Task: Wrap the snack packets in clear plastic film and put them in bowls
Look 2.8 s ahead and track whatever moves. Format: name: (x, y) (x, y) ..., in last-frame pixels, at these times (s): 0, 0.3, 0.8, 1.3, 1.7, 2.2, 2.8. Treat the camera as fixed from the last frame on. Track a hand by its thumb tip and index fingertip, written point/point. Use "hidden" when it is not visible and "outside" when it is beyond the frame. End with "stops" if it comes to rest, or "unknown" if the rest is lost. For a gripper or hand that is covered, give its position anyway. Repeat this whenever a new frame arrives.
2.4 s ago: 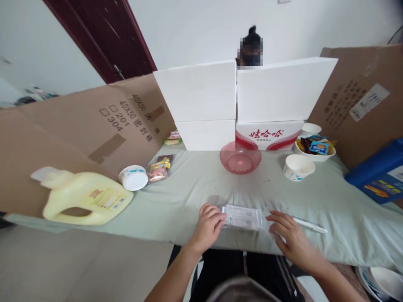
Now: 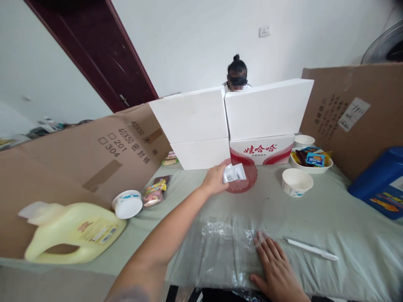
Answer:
clear plastic film: (225, 249) (230, 253) (234, 240) (237, 244) (236, 246) stops
left hand: (227, 184)/(229, 168) (243, 176)/(241, 160) (252, 284)/(255, 273) (231, 242)/(228, 220) (228, 230)/(229, 215) (219, 243)/(220, 232) (201, 267)/(205, 270)
right hand: (256, 270)/(255, 241) (255, 271)/(255, 239) (258, 268)/(256, 242) (251, 246)/(252, 227) (252, 235)/(249, 229) (257, 245)/(255, 225) (272, 267)/(264, 267)

